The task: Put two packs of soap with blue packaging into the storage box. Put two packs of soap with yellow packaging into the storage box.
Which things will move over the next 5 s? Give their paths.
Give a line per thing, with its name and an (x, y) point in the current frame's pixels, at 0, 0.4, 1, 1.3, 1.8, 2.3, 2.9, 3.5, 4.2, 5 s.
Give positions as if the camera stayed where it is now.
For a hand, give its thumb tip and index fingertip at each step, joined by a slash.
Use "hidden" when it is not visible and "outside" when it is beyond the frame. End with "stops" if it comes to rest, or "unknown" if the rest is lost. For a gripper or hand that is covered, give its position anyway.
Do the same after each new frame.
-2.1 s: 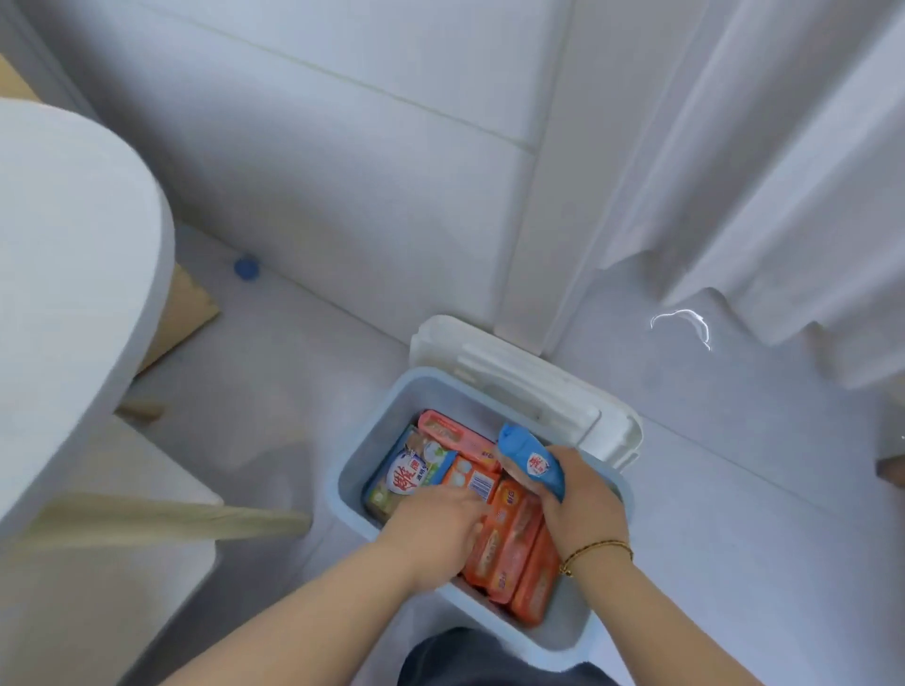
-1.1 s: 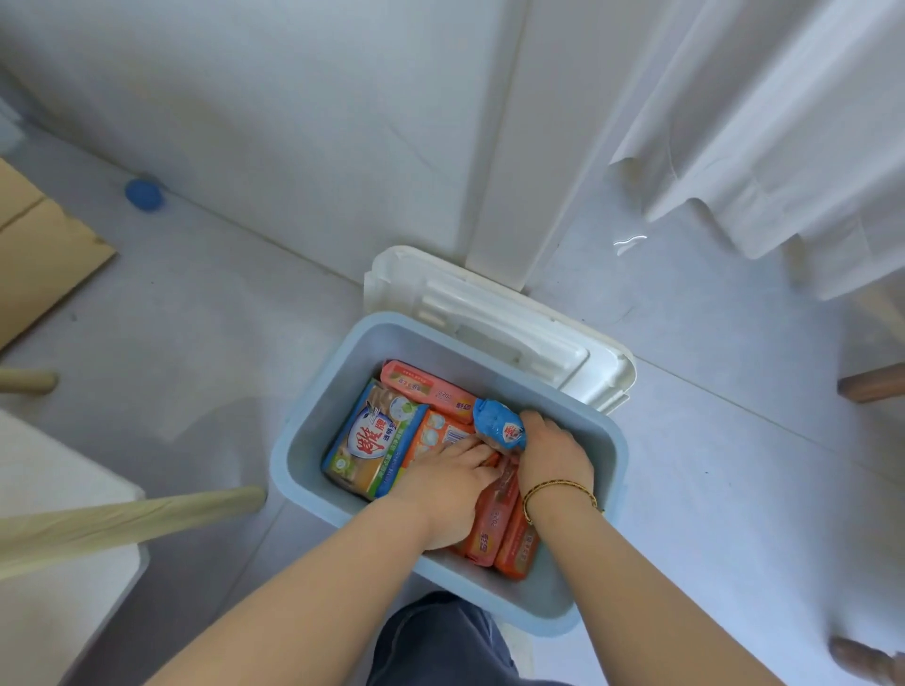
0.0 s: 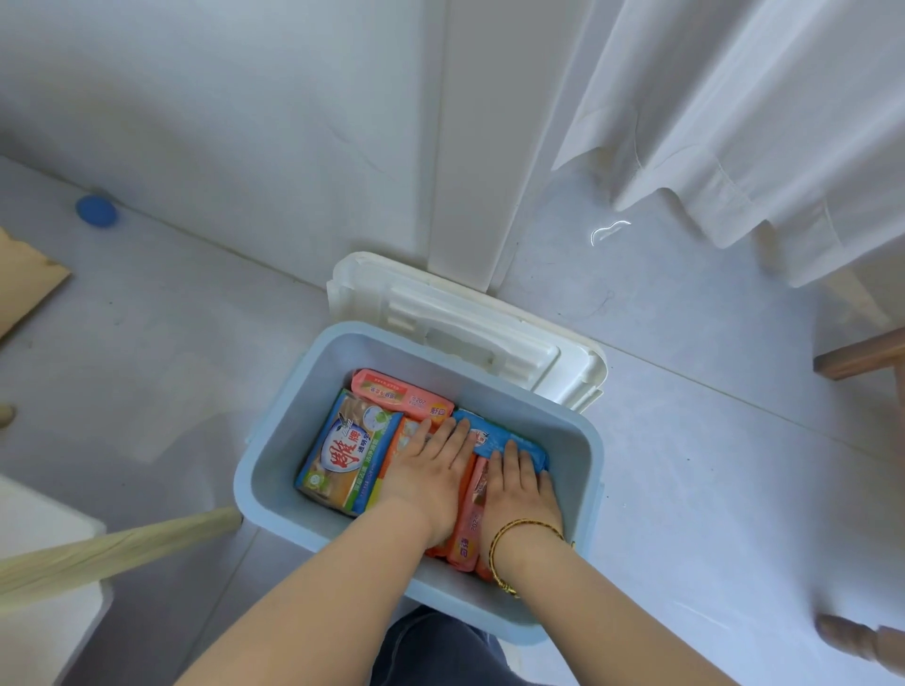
yellow soap pack with blue edges: hidden hidden hidden hidden hidden hidden hidden hidden (356, 456) (324, 451)
yellow soap pack with blue edges: hidden hidden hidden hidden hidden hidden hidden hidden (233, 492) (379, 451)
left hand: (454, 480)/(472, 414) (400, 465)/(432, 411) unknown
right hand: (484, 517)/(497, 438) (508, 485)/(496, 448) unknown

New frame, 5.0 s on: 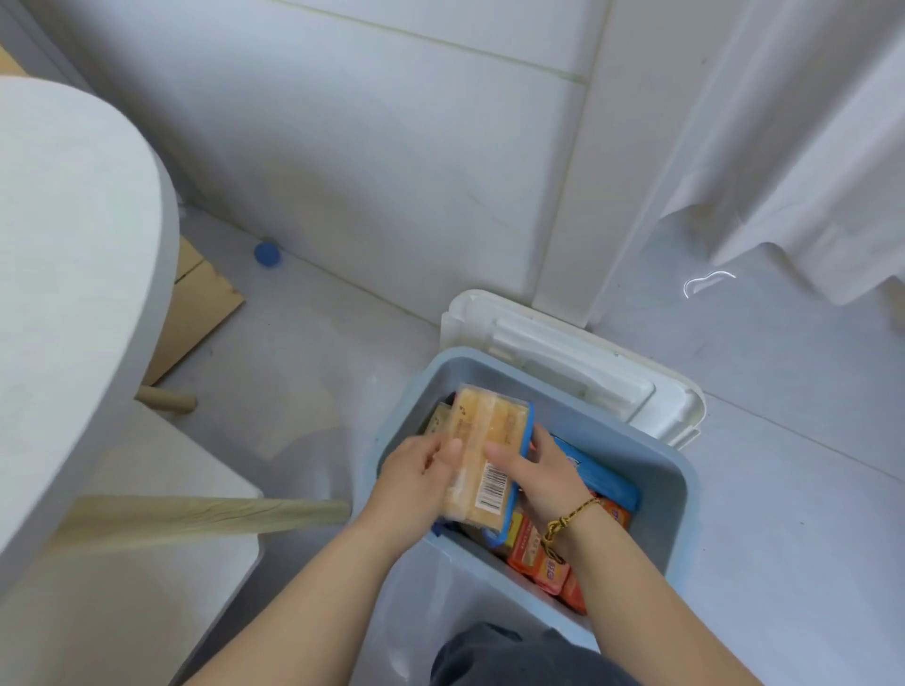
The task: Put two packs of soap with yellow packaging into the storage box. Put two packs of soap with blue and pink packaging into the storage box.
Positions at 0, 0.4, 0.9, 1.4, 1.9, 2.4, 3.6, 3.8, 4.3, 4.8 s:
yellow soap pack with blue edges: (485, 458) (498, 492) stops
yellow soap pack with blue edges: hidden hidden hidden hidden hidden hidden hidden hidden (586, 559) (581, 529)
pink and white soap pack: hidden hidden hidden hidden hidden hidden hidden hidden (723, 457) (626, 451)
left hand: (458, 435)/(468, 436) (425, 448)/(389, 395) (429, 451)/(391, 393) (379, 478)/(385, 430) unknown
right hand: (476, 447)/(484, 422) (495, 483)/(511, 463) (483, 466)/(516, 500) (534, 476)/(538, 500) unknown

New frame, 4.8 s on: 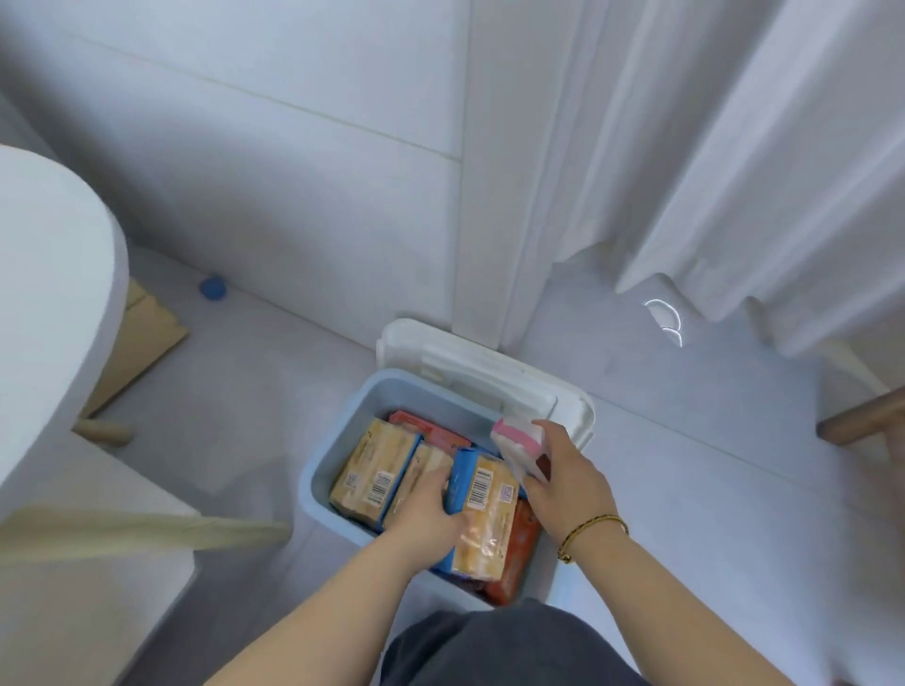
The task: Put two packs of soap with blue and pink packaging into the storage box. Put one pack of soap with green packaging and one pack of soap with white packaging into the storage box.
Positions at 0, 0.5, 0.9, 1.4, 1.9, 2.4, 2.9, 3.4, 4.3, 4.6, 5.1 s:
yellow soap pack with blue edges: (481, 515) (491, 524) (458, 524) stops
pink and white soap pack: (523, 450) (499, 453) (422, 418) (454, 433) (481, 439) (524, 537) (516, 560) (514, 531) stops
left hand: (469, 511)/(462, 469) (478, 520)/(470, 507) (382, 491)/(369, 465) (376, 492)/(370, 476) (374, 497)/(369, 476) (375, 492)/(374, 492) (373, 497)/(376, 496) (351, 487)/(366, 468) unknown
right hand: (520, 462)/(525, 416) (501, 461)/(496, 422) (439, 431)/(426, 383) (482, 447)/(455, 400) (507, 450)/(488, 412) (518, 495)/(536, 492) (516, 515)/(524, 504) (518, 450)/(509, 450) unknown

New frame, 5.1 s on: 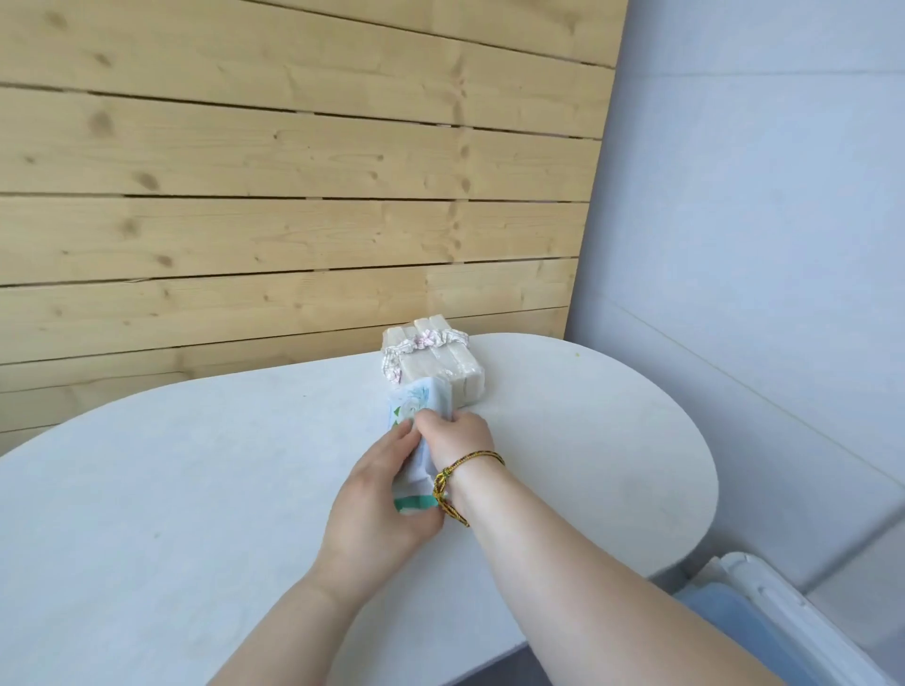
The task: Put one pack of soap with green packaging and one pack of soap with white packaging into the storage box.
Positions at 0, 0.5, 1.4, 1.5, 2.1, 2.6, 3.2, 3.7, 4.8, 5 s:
green and white soap pack: (420, 436) (518, 383) (546, 443) (560, 454) outside (829, 656) (739, 647) (766, 672) stops
white soap bundle tied with a frilly band: (433, 358) (434, 364) (470, 408) (482, 418) (763, 497) (779, 605) (711, 617) (741, 668) outside outside
left hand: (452, 504)/(446, 429) (425, 347)/(411, 367) (489, 398)/(488, 400) (508, 408)/(504, 411) (792, 512)/(752, 475) (814, 613)/(774, 575) (735, 621)/(716, 592) (752, 665)/(733, 630) (750, 658)/(711, 626) (753, 666)/(711, 636)
right hand: (414, 419)/(413, 426) (523, 353)/(523, 374) (546, 398)/(527, 418) (561, 407)/(542, 430) outside/(902, 550) (823, 657)/(826, 649) (752, 659)/(751, 618) (771, 674)/(757, 648) (795, 672)/(783, 649) outside/(784, 658)

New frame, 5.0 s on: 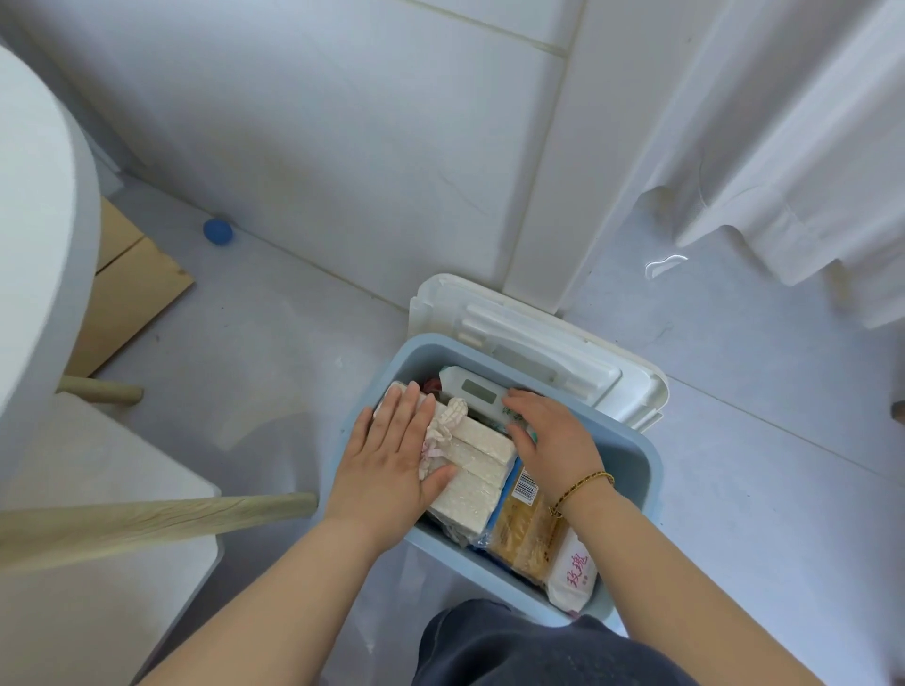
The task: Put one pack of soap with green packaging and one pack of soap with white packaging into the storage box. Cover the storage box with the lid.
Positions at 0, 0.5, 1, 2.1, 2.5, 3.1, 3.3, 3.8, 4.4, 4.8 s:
white soap bundle tied with a frilly band: (455, 463) (433, 468) (433, 468) (433, 468) (433, 468) hidden hidden hidden hidden hidden
white box lid with grey handle: (539, 348) (539, 348) (539, 348) (515, 344) (505, 453) (492, 462) (497, 472) stops
left hand: (450, 435)/(419, 407) (476, 443)/(459, 421) (491, 448)/(459, 400) (390, 404)/(372, 383) (357, 354)/(339, 359) (348, 440)/(337, 423) (357, 424)/(347, 409) (381, 378)/(366, 364) (399, 384)/(381, 402) (389, 379)/(376, 392)
right hand: (505, 412)/(495, 378) (541, 423)/(546, 389) (546, 423)/(548, 397) (658, 414)/(641, 381) (578, 555)/(588, 531) (607, 529)/(651, 492) (592, 569)/(644, 536) (641, 504)/(653, 498) (630, 488)/(645, 502) (647, 500)/(657, 513)

